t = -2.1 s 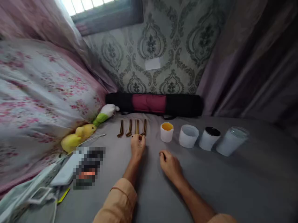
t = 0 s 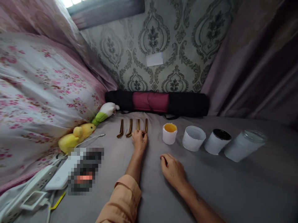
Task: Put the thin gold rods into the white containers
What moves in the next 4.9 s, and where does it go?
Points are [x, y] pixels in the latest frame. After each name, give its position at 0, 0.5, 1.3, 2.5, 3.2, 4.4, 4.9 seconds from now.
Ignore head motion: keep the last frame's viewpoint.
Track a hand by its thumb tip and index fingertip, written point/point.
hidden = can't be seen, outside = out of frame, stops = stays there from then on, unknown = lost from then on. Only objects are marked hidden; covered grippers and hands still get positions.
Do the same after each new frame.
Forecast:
thin gold rod: hidden hidden hidden [148, 130] [153, 134] [152, 146] [154, 147]
left hand: [146, 134]/[145, 133] [145, 134]/[145, 133] [145, 133]/[145, 133] [150, 134]/[151, 134] [154, 137]/[153, 137] [157, 156]/[155, 156] [158, 160]/[156, 159]

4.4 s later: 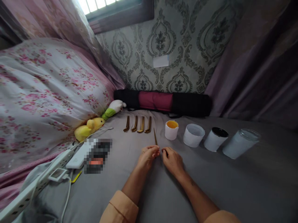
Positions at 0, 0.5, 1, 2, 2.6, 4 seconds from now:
thin gold rod: [156, 139] [157, 139] [157, 140] [160, 134] [167, 136] [173, 144]
left hand: [159, 147]/[158, 147] [160, 151]/[159, 150] [159, 151]/[158, 151] [160, 151]/[160, 150] [163, 153]/[163, 152] [167, 156]/[167, 155]
right hand: [165, 151]/[162, 152] [165, 151]/[162, 151] [165, 151]/[162, 151] [165, 152]/[161, 150] [171, 146]/[168, 144] [173, 143]/[170, 142]

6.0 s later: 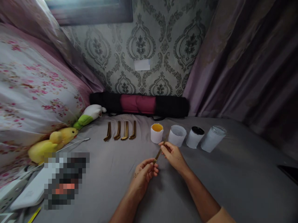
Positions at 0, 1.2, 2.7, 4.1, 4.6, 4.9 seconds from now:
thin gold rod: [160, 151] [165, 149] [172, 154] hidden hidden [239, 121]
left hand: [154, 163]/[155, 160] [155, 164]/[157, 162] [159, 170]/[160, 166] [145, 159]/[149, 157] stops
right hand: [162, 146]/[159, 145] [177, 137]/[173, 135] [188, 139]/[184, 139] unknown

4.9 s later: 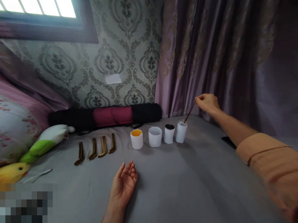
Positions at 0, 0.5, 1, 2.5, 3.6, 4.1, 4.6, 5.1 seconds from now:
thin gold rod: [190, 112] [187, 116] [185, 118] [183, 122] stops
right hand: [197, 98]/[196, 100] [191, 105]/[190, 107] [187, 109]/[187, 111] [184, 116]/[183, 118] [184, 117]/[184, 119] [184, 117]/[184, 120] [186, 115]/[185, 119] [193, 116]/[190, 119]

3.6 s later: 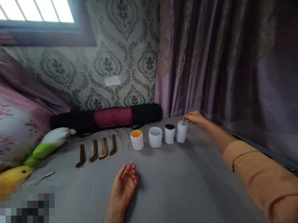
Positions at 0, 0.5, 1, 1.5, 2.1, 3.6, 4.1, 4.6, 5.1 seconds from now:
left hand: [128, 167]/[131, 164] [128, 167]/[132, 164] [129, 167]/[132, 164] [128, 168]/[132, 164] [129, 168]/[132, 164] [126, 165]/[130, 165] [130, 165]/[132, 166] [126, 161]/[127, 160] [118, 155]/[117, 154]
right hand: [184, 116]/[184, 118] [184, 116]/[184, 119] [186, 115]/[185, 118] [193, 115]/[191, 118] [199, 120]/[195, 122] [158, 153]/[159, 159] stops

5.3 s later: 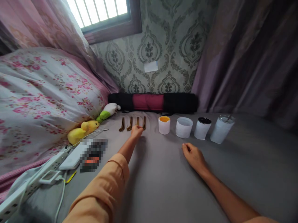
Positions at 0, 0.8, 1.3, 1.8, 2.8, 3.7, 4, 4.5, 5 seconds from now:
left hand: [144, 130]/[143, 129] [143, 126]/[142, 126] [143, 127]/[143, 126] [145, 128]/[144, 127] [144, 128]/[144, 127] [144, 127]/[144, 126] [144, 127]/[144, 126] [145, 126]/[144, 125] [148, 125]/[147, 125]

